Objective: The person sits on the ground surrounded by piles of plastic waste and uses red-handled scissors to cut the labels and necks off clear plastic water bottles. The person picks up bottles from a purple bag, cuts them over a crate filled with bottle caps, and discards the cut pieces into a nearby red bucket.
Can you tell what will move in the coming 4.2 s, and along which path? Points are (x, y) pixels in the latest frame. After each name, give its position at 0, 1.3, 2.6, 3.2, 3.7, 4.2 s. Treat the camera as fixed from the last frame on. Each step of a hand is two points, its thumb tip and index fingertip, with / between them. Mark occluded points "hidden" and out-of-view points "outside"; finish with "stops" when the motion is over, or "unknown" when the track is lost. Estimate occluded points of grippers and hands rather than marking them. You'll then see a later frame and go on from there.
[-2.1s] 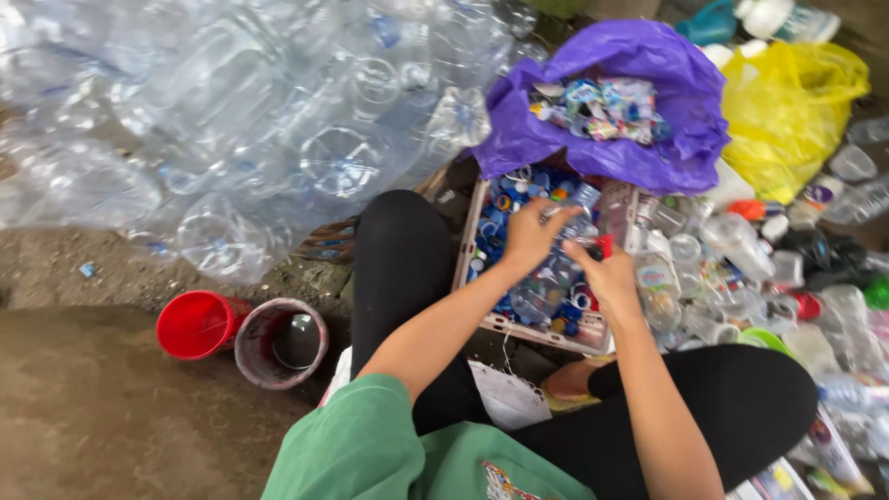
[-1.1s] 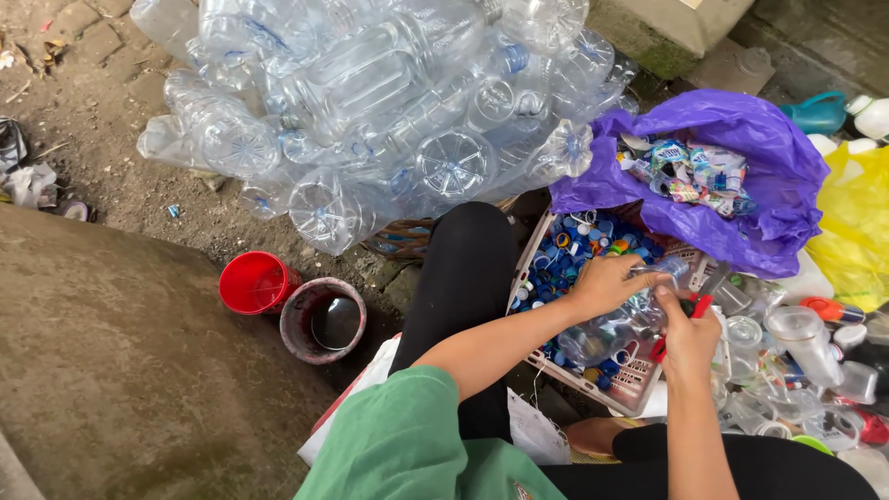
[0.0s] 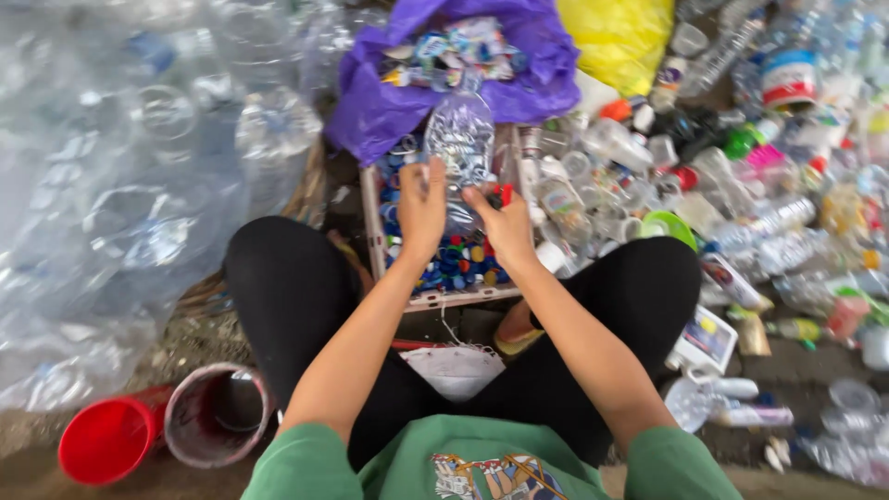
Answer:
clear crumpled plastic bottle: (460, 150) (450, 131) (481, 127) (549, 64) (220, 58) hidden
red-handled cutting tool: (503, 197) (503, 200) (525, 182) (582, 143) (341, 101) (338, 65)
left hand: (438, 161)/(431, 171) (461, 176)/(455, 205) (479, 182)/(452, 200) (498, 200)/(478, 189) (479, 224)/(455, 223) (491, 189)/(467, 214)
right hand: (461, 191)/(472, 194) (468, 197)/(478, 196) (499, 182)/(502, 188) (547, 133)/(558, 151) (205, 22)/(276, 77) (254, 21)/(278, 43)

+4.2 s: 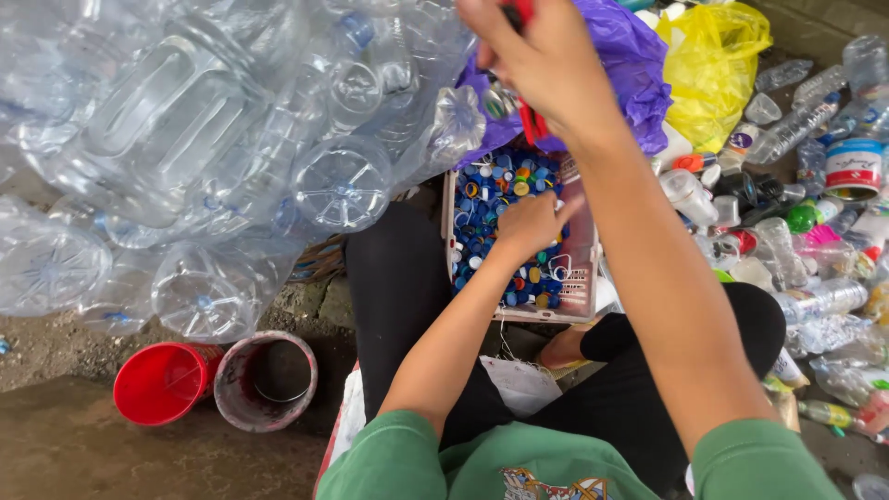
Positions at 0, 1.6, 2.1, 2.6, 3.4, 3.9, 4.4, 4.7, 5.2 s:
red-handled cutting tool: (525, 62) hidden (531, 219) (538, 229) (537, 214) (542, 225) (548, 234) (551, 234) (556, 234)
left hand: (582, 202)/(545, 222) (532, 219)/(517, 224) (541, 216)/(528, 212) (537, 213)/(521, 214) (549, 217)/(546, 219) (546, 230)/(542, 233) (548, 240)/(544, 238) stops
right hand: (467, 10)/(472, 33) (837, 489)/outside (751, 357)/(749, 355) (715, 456)/(714, 464) (591, 225)/(600, 198) (569, 209)/(568, 207) (554, 232)/(547, 229) (564, 248)/(556, 197) (554, 251)/(561, 224)

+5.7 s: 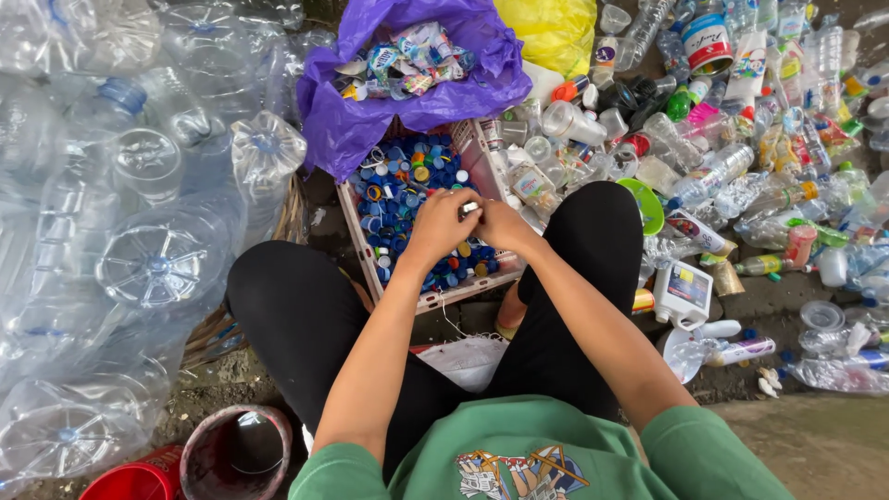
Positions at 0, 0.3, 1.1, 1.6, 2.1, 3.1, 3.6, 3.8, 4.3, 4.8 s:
red-handled cutting tool: (469, 208) (497, 161) (723, 252) (700, 218) (688, 221) (661, 39) (507, 181) (494, 184) stops
large clear water bottle: (711, 178) (711, 178) (711, 178) (711, 178) (711, 178) (506, 10) (381, 89) (375, 97) (368, 109) (372, 122)
colorful plastic bottle label: hidden hidden (702, 182) (702, 182) (702, 182) (552, 21) (422, 127) (414, 130) (402, 134) (403, 139)
blue bottle cap: hidden hidden (677, 200) hidden hidden (640, 51) (479, 189) (468, 194) stops
left hand: (476, 216)/(480, 208) (502, 224)/(486, 172) (420, 254)/(414, 242) (388, 283)/(385, 269) (363, 299)/(360, 290) (445, 181)/(438, 174) (409, 131)/(387, 132) (426, 129)/(382, 128) (413, 123)/(376, 132) (413, 130)/(386, 159)
right hand: (468, 229)/(476, 218) (510, 193)/(505, 172) (722, 249)/(715, 251) (682, 215)/(685, 222) (670, 210)/(679, 221) (618, 64)/(636, 51) (470, 199)/(486, 172) (460, 205)/(476, 177) (466, 189)/(473, 187) (467, 186)/(476, 187)

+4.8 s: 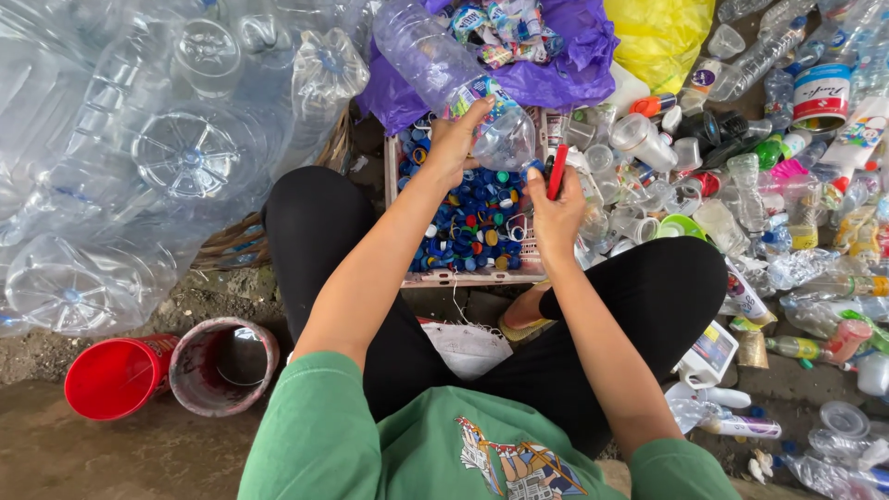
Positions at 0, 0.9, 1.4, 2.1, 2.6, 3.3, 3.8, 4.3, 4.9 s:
red-handled cutting tool: (557, 172) (550, 174) (541, 177) (635, 149) (631, 144) (637, 141) stops
large clear water bottle: (453, 83) (455, 116) (458, 122) (480, 113) (314, 209) outside outside (13, 416) (28, 407)
colorful plastic bottle label: (481, 106) (472, 121) (469, 123) (479, 109) (309, 207) outside (103, 388) (114, 386) (125, 380)
left hand: (496, 98)/(456, 123) (496, 104)/(465, 135) (489, 98)/(467, 130) (495, 85)/(484, 122) unknown
right hand: (532, 170)/(540, 174) (516, 169)/(538, 166) (519, 181)/(530, 155) (598, 156)/(617, 141) (604, 147)/(607, 141) (617, 128)/(619, 124) stops

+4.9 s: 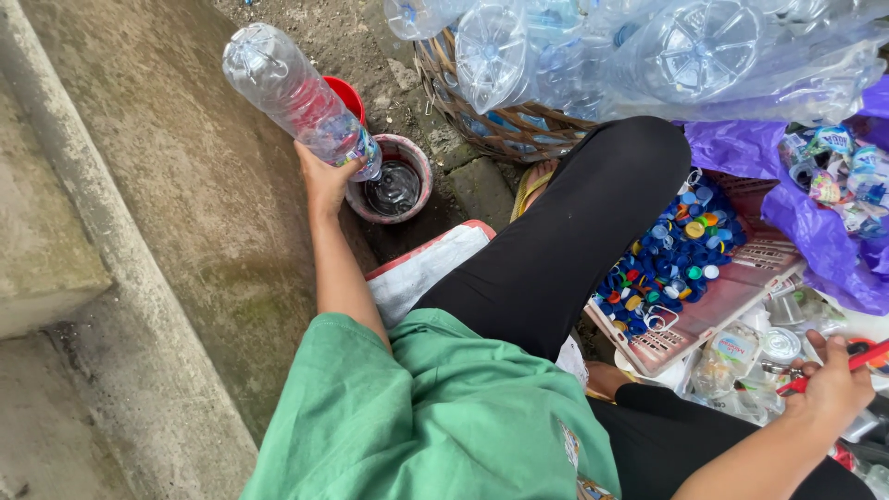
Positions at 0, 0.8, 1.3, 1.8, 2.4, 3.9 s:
red-handled cutting tool: (854, 362) (854, 358) (844, 350) (844, 350) (848, 348) (857, 389)
large clear water bottle: (301, 101) (319, 126) (310, 134) (322, 134) (307, 132) hidden
colorful plastic bottle label: (347, 146) (350, 164) (346, 173) (351, 173) (347, 160) hidden
left hand: (363, 161)/(315, 131) (367, 178)/(322, 152) (365, 182)/(317, 164) (367, 184)/(321, 170) (369, 173)/(325, 158) unknown
right hand: (842, 340)/(845, 340) (837, 339)/(844, 337) (828, 332)/(833, 329) (828, 332)/(828, 329) (828, 332)/(832, 328) (848, 373)/(837, 368)

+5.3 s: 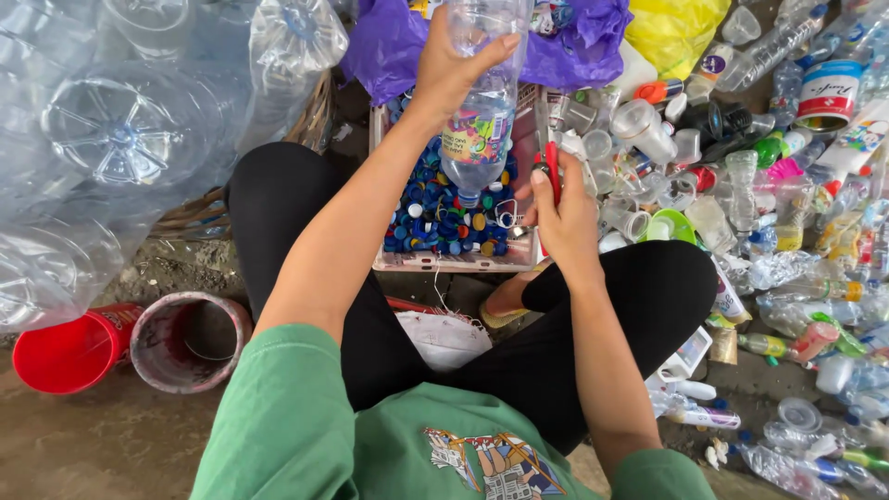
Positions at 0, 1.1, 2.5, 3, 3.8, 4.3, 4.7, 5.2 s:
red-handled cutting tool: (550, 169) (561, 175) (569, 131) outside (590, 79) (563, 117) (565, 120) (571, 113)
large clear water bottle: (482, 86) (466, 45) (456, 40) (427, 7) (494, 59) (495, 132) (483, 134) (479, 146)
colorful plastic bottle label: (476, 136) (467, 102) (505, 195) outside outside stops
left hand: (510, 48)/(476, 5) (489, 5)/outside (497, 21)/outside outside (525, 82)/(503, 24) (535, 127)/(520, 53) (529, 107)/(509, 74) (524, 99)/(512, 62)
right hand: (539, 178)/(547, 154) (540, 178)/(558, 159) (553, 143)/(565, 138) outside (560, 63)/(559, 53) (521, 126)/(543, 111) (513, 122)/(540, 105) (520, 119)/(543, 102)

